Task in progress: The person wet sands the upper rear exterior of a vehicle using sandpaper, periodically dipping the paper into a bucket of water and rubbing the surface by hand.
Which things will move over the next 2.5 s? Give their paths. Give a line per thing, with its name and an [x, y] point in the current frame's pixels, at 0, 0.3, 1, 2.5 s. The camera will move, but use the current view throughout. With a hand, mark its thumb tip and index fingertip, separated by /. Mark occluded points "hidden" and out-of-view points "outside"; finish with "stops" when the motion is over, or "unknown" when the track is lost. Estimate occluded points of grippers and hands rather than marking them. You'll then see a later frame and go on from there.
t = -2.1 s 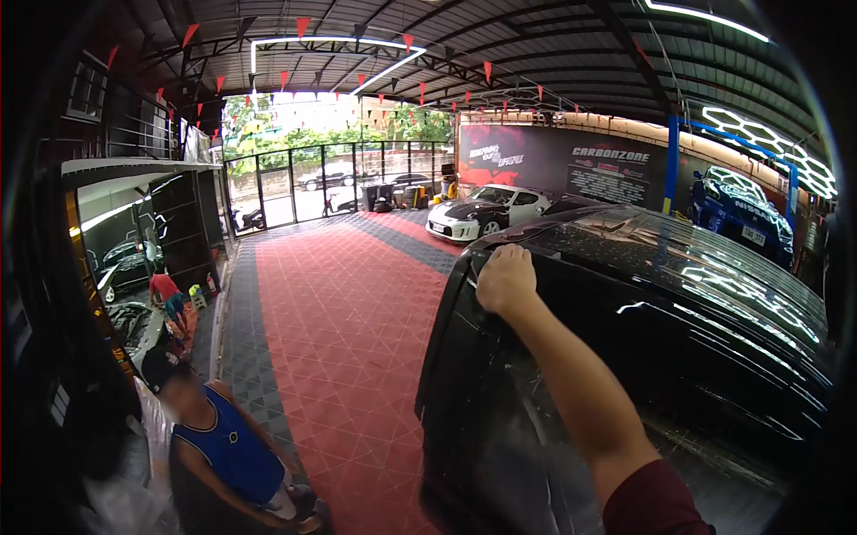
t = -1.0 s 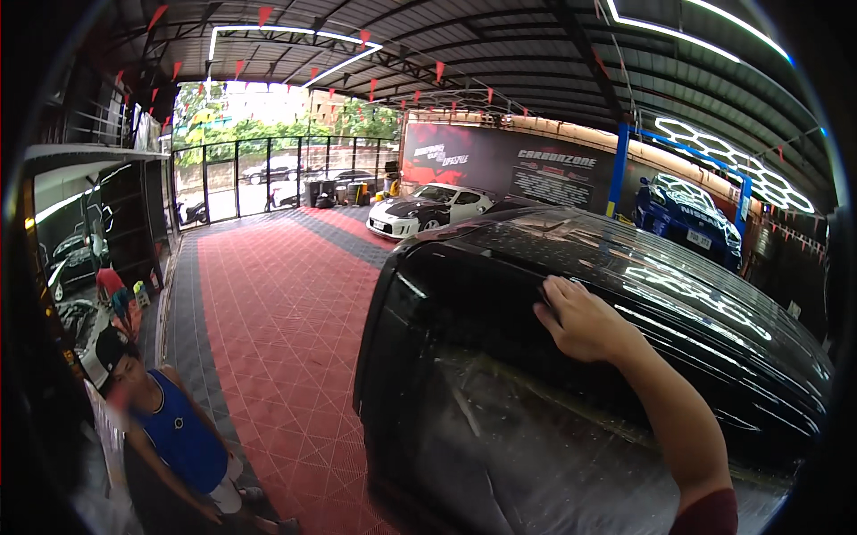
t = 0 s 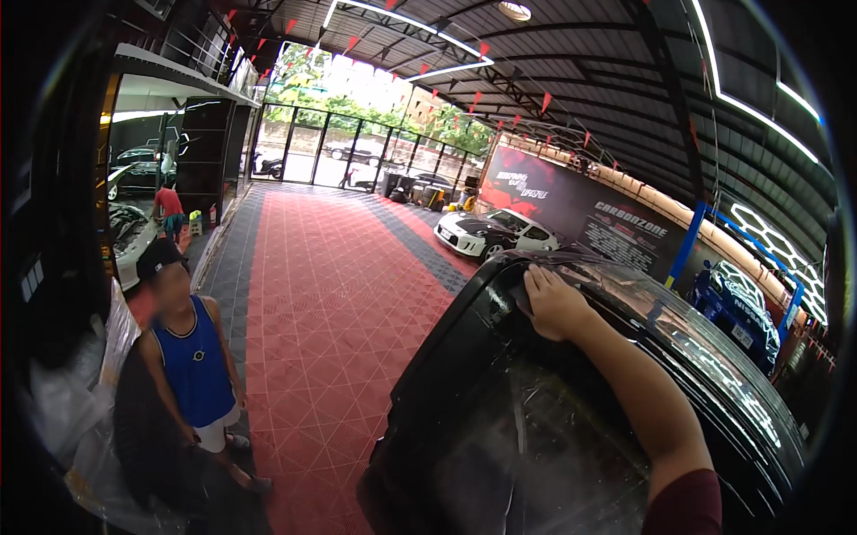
dark gray sandpaper sheet: [522, 294] [519, 308] [546, 320] [628, 427]
left hand: [362, 526]/[360, 528] outside outside [635, 426]/[625, 394]
right hand: [530, 303]/[527, 270] [523, 308]/[509, 277] [543, 325]/[549, 290] unknown

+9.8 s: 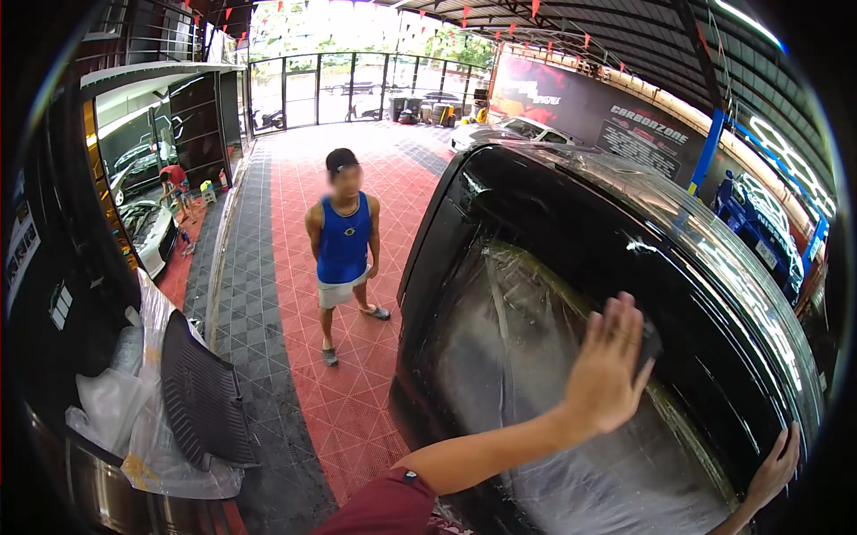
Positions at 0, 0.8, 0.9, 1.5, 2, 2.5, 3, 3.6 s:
dark gray sandpaper sheet: [643, 342] [645, 506] [634, 502] outside hidden hidden hidden hidden
left hand: [640, 350]/[622, 298] [639, 521]/[621, 521] [629, 523]/[618, 517] [661, 292]/[621, 253] [755, 497]/[777, 457] [674, 245]/[665, 215] [676, 260]/[668, 236] [679, 269]/[677, 245]
right hand: [788, 432]/[798, 422] [645, 519]/[635, 491] [633, 511]/[617, 489] outside unknown

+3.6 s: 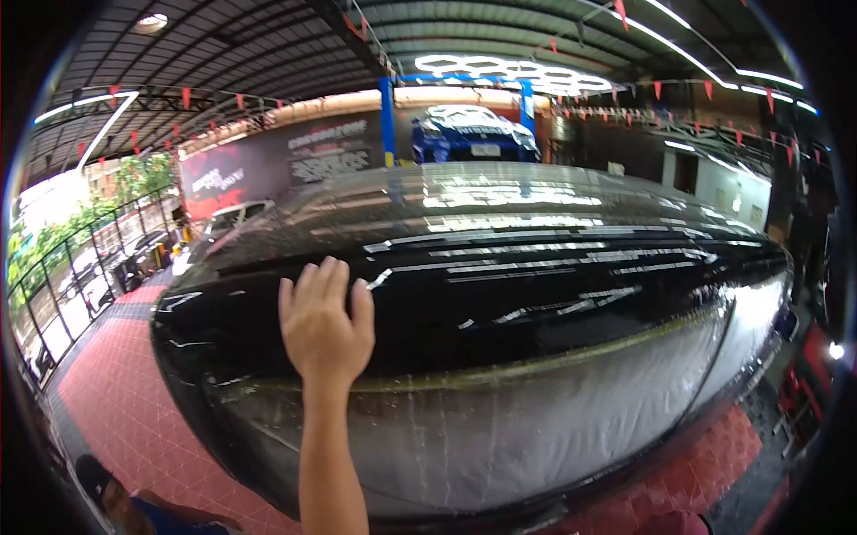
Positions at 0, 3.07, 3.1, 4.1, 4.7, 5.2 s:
dark gray sandpaper sheet: hidden [389, 228] [379, 226] outside outside [634, 480]
left hand: [355, 282]/[339, 263] [372, 296]/[343, 272] [338, 299]/[308, 277] [660, 334]/[676, 307] [700, 305]/[712, 273] [680, 348]/[686, 332]
right hand: [593, 494]/[603, 492] [387, 224]/[380, 237] [379, 222]/[372, 236] outside outside [642, 468]/[627, 475]

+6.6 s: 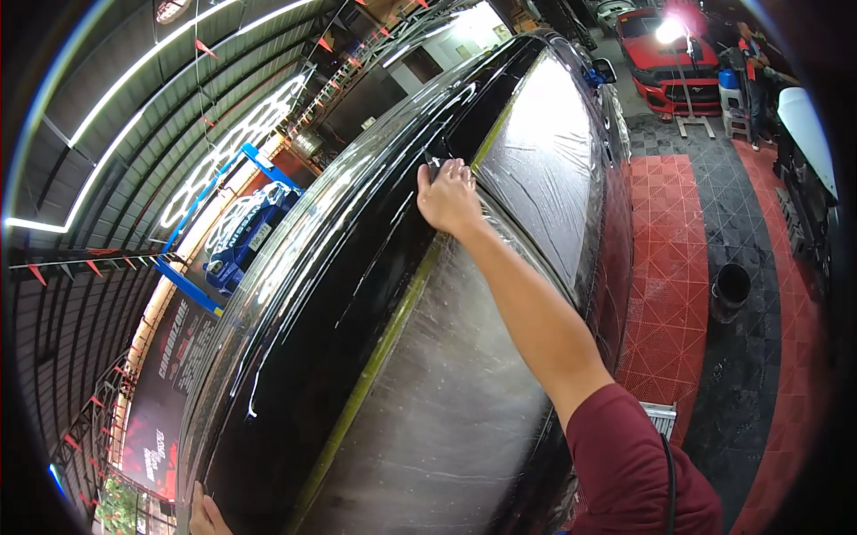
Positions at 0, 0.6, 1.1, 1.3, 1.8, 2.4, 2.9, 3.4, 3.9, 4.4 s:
dark gray sandpaper sheet: [439, 169] [415, 219] [333, 426] [299, 516] outside outside outside hidden hidden hidden
left hand: [201, 498]/[199, 490] [205, 499]/[196, 486] [204, 494]/[194, 486] [202, 484]/[206, 485] outside outside outside [190, 532]/[183, 522] outside/[186, 533] outside
right hand: [415, 178]/[448, 164] [390, 247]/[412, 206] [347, 423]/[292, 414] [299, 494]/[258, 495] outside outside outside outside outside outside

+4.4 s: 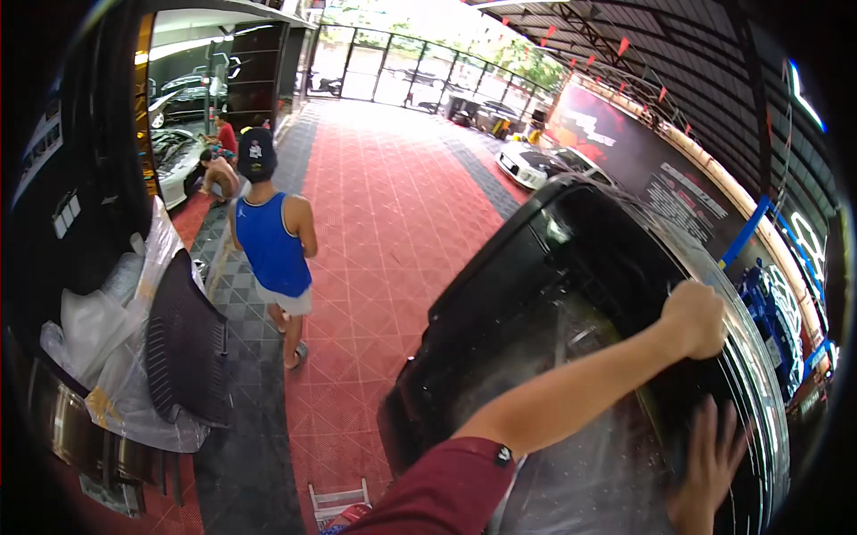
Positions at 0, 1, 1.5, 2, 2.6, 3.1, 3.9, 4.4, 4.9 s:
dark gray sandpaper sheet: hidden [546, 379] [510, 337] [546, 414] [623, 525] hidden hidden outside [614, 513]
left hand: [712, 323]/[695, 321] [623, 248]/[610, 249] [607, 248]/[601, 247] [593, 245]/[592, 246] [577, 225]/[575, 229] [575, 215]/[574, 220] [580, 216]/[578, 217] [594, 246]/[593, 243] [614, 263]/[604, 258]
right hand: [681, 462]/[702, 412] [581, 399]/[578, 342] [547, 367]/[549, 311] [569, 429]/[593, 380] [622, 534]/[671, 525] unknown

